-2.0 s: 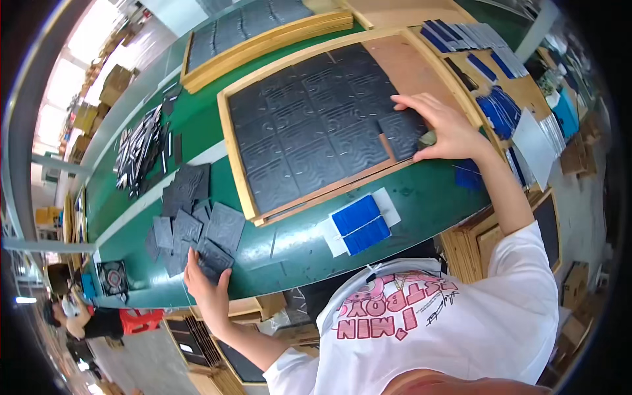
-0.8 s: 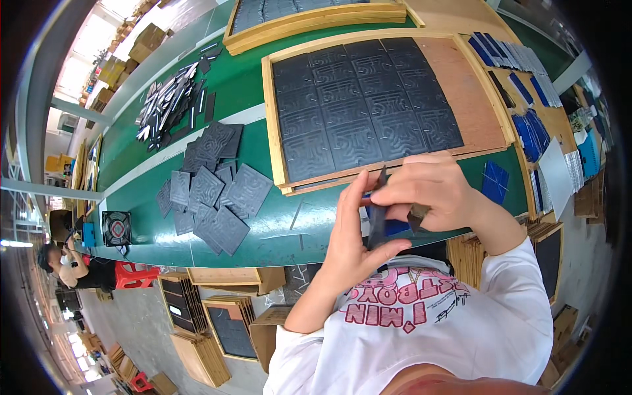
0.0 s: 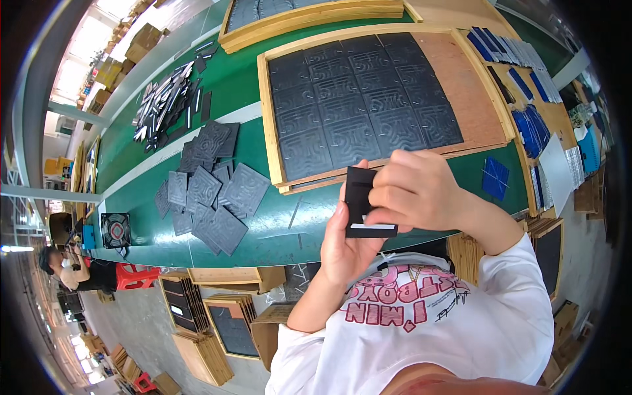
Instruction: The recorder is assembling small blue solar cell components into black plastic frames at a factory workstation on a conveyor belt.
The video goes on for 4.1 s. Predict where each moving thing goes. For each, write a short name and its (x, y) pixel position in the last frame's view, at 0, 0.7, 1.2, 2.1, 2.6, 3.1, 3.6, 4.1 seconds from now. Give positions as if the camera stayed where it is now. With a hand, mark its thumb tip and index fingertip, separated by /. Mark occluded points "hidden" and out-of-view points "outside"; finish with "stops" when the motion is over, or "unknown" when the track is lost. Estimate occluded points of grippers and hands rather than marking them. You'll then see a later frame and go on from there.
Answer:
black square backing plate: (365, 202) (309, 197) (312, 197) (360, 194) (362, 193) (365, 197) (367, 198) (372, 193)
blue solar cell strip set: (387, 211) (384, 211) (385, 212) (371, 193) (372, 193) (372, 197) (372, 198) (375, 194)
small olive-green scraper: (415, 219) (415, 221) (412, 225) (408, 209) (410, 207) stops
left hand: (336, 200)/(362, 164) (305, 226)/(281, 165) (334, 225)/(285, 169) (372, 226)/(330, 160) (375, 226)/(333, 158) (384, 233)/(342, 160) (389, 232)/(343, 160) (368, 211)/(341, 161)
right hand: (374, 221)/(380, 199) (397, 231)/(387, 196) (398, 237)/(385, 200) (386, 219)/(366, 174) (391, 214)/(367, 171) (385, 228)/(370, 176) unknown

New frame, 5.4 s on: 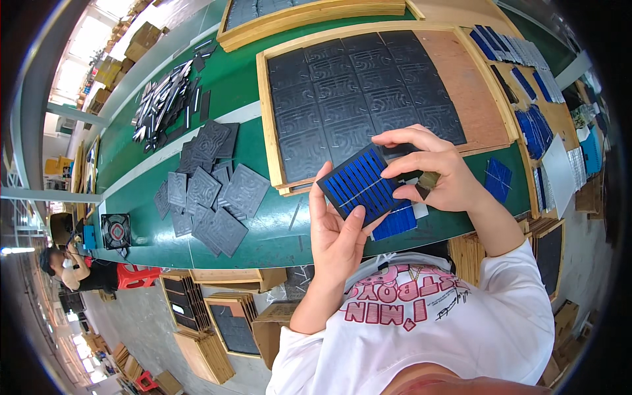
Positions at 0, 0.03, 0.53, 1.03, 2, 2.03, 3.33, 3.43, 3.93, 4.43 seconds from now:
black square backing plate: (361, 187) (362, 187) (362, 188) (377, 184) (376, 185) (382, 186) (439, 42) (434, 44) stops
black square backing plate: (245, 191) (245, 191) (245, 191) (245, 191) (245, 191) (245, 191) (245, 191) (245, 191) (242, 194) (313, 220)
blue solar cell strip set: (362, 187) (362, 187) (362, 188) (376, 186) (376, 185) (382, 185) hidden hidden hidden hidden
small olive-green scraper: (427, 183) (427, 183) (426, 179) (409, 173) (429, 187) (429, 186) hidden hidden (432, 158) hidden
left hand: (362, 208)/(327, 165) (362, 208)/(327, 165) (352, 204)/(327, 165) (365, 207)/(339, 166) (339, 197)/(345, 192) (347, 198)/(353, 192) (223, 219)/(207, 191) (245, 207)/(217, 180) (260, 210)/(216, 180) (326, 239)/(301, 197)
right hand: (396, 202)/(388, 177) (396, 202)/(388, 177) (396, 197)/(385, 172) (380, 196)/(372, 140) (410, 236)/(378, 129) (408, 241)/(376, 135) (446, 56)/(435, 18) (444, 55)/(436, 20) (409, 160)/(398, 130) (361, 218)/(348, 209)

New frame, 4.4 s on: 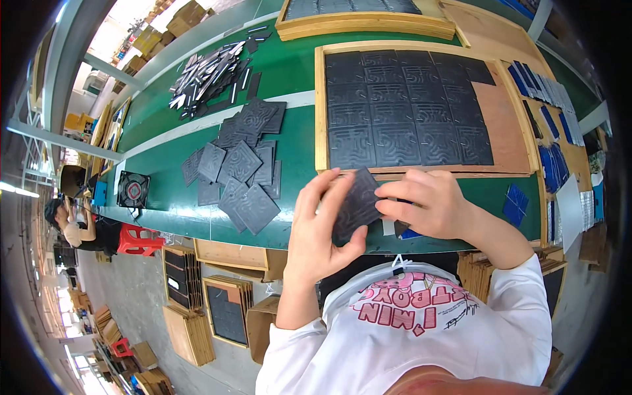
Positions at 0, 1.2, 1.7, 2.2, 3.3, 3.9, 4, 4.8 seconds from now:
black square backing plate: (355, 205) (391, 201) (367, 186) (364, 187) (398, 193) (399, 194) stops
blue solar cell strip set: (409, 231) hidden (419, 215) (417, 215) (409, 193) (410, 194) (408, 194) (405, 198)
small olive-green scraper: hidden hidden (444, 230) (439, 231) (438, 212) stops
left hand: (360, 227)/(347, 182) (360, 189)/(393, 169) (357, 215)/(345, 152) (374, 226)/(341, 157) (405, 228)/(380, 158) (401, 229)/(380, 158) (403, 230)/(380, 157) (414, 233)/(385, 160)
right hand: (397, 212)/(389, 201) (403, 244)/(407, 225) (424, 237)/(422, 203) (423, 241)/(419, 204) (419, 217)/(408, 174) (424, 214)/(409, 175) (419, 220)/(409, 175) (419, 221)/(410, 177)

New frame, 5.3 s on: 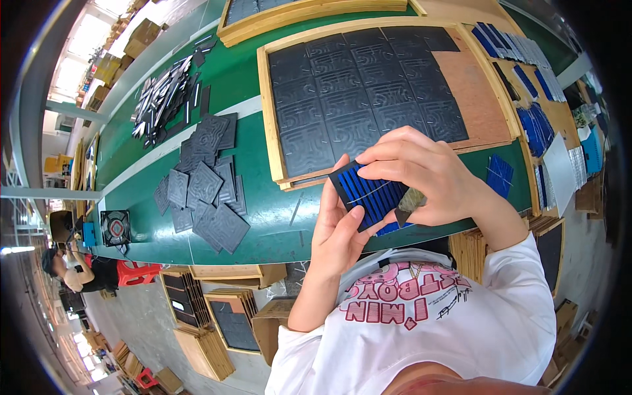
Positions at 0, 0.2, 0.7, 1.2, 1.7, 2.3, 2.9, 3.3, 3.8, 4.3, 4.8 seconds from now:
black square backing plate: (369, 194) (371, 194) (362, 185) (362, 184) (375, 180) (376, 169) (399, 172) (452, 53) (451, 59) stops
black square backing plate: (227, 228) (227, 228) (227, 228) (227, 228) (227, 228) (227, 228) (227, 228) (227, 228) (227, 228) (283, 214) (292, 226)
black square backing plate: (205, 229) (205, 229) (205, 229) (205, 229) (205, 229) (205, 229) (205, 229) (205, 229) (205, 229) (256, 202) (270, 220)
blue solar cell strip set: (373, 195) (374, 194) (363, 185) (363, 184) (375, 180) (377, 169) (396, 173) hidden hidden hidden hidden
small olive-green scraper: (409, 203) (410, 203) (426, 176) (422, 174) (409, 170) (435, 146) (431, 186) (468, 59) (466, 84) (460, 123) (450, 154)
left hand: (364, 210)/(341, 158) (363, 207)/(344, 158) (356, 202)/(331, 158) (354, 201)/(331, 159) (372, 204)/(342, 159) (359, 203)/(334, 186) (357, 198)/(364, 183) (325, 204)/(335, 185) (268, 217)/(249, 200) (296, 215)/(267, 196) (308, 244)/(277, 202)
right hand: (397, 212)/(369, 173) (403, 208)/(369, 175) (396, 194)/(387, 165) (393, 185)/(385, 162) (380, 189)/(375, 134) (404, 156)/(399, 129) (408, 226)/(378, 123) (462, 75)/(450, 29) (458, 67)/(448, 33) (431, 130)/(427, 102) (419, 163)/(415, 138)

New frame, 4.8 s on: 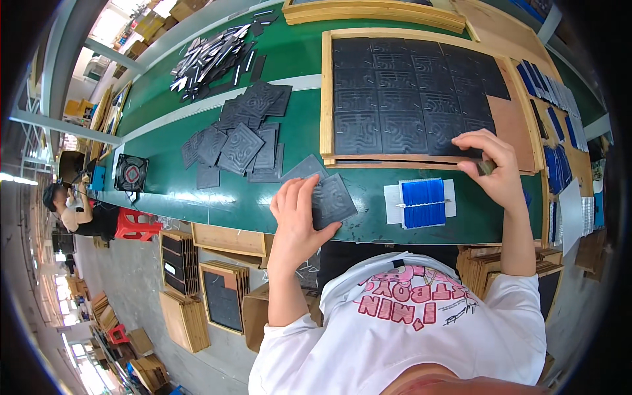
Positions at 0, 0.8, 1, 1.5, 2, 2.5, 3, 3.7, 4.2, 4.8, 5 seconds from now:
black square backing plate: (331, 200) (425, 217) (424, 210) (415, 199) (403, 187) (385, 173) (380, 172) (415, 182) (414, 182) (422, 184) (423, 183)
blue solar cell strip set: (423, 203) (423, 203) (423, 203) (423, 203) (423, 203) (424, 205) (423, 206) (424, 186) (421, 186) stops
small olive-green scraper: (486, 167) (440, 186) (432, 185) (437, 199) (440, 212) (443, 222) (442, 224) (452, 204) (448, 203) stops
left hand: (334, 226)/(316, 177) (389, 194)/(417, 173) (379, 184)/(429, 185) (379, 173)/(427, 178) (351, 166)/(394, 154) (373, 217)/(354, 145) (378, 215)/(343, 146) (407, 223)/(387, 151) (407, 225)/(391, 152) (416, 226)/(392, 151) (418, 228)/(394, 151)
right hand: (457, 169)/(459, 146) (416, 208)/(432, 169) (416, 199)/(429, 175) (409, 248)/(417, 231) (410, 266)/(409, 258) (425, 232)/(425, 195) (427, 231)/(423, 195) (426, 221)/(426, 166) (425, 216)/(422, 166) (423, 220)/(419, 172) (423, 220)/(419, 172)

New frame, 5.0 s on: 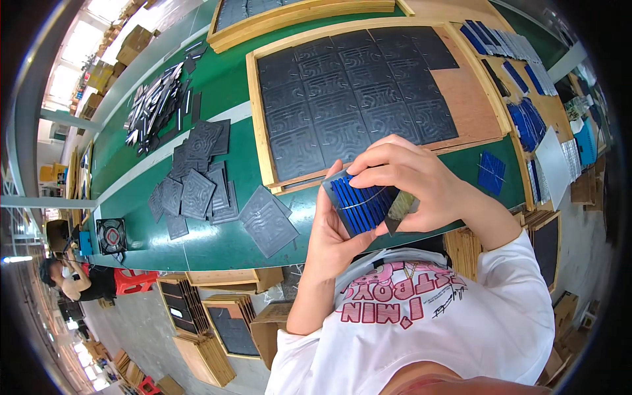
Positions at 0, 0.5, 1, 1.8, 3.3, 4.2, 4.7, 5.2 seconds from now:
black square backing plate: (359, 200) (361, 201) (363, 201) (355, 190) (357, 190) (360, 188) (360, 181) (413, 113)
blue solar cell strip set: (363, 200) (364, 202) (365, 201) (356, 190) (359, 190) (362, 187) (361, 180) hidden
small olive-green scraper: (399, 209) (402, 207) (403, 206) (408, 183) (395, 172) (409, 159) (413, 154) (444, 133)
left hand: (379, 234)/(337, 162) (381, 234)/(336, 163) (361, 218)/(338, 166) (360, 209)/(329, 163) unknown
right hand: (379, 229)/(358, 185) (381, 227)/(361, 183) (392, 217)/(360, 180) (378, 208)/(368, 171) (379, 186)/(366, 141) (383, 179)/(372, 145) (388, 171)/(376, 139) (422, 160)/(404, 80)

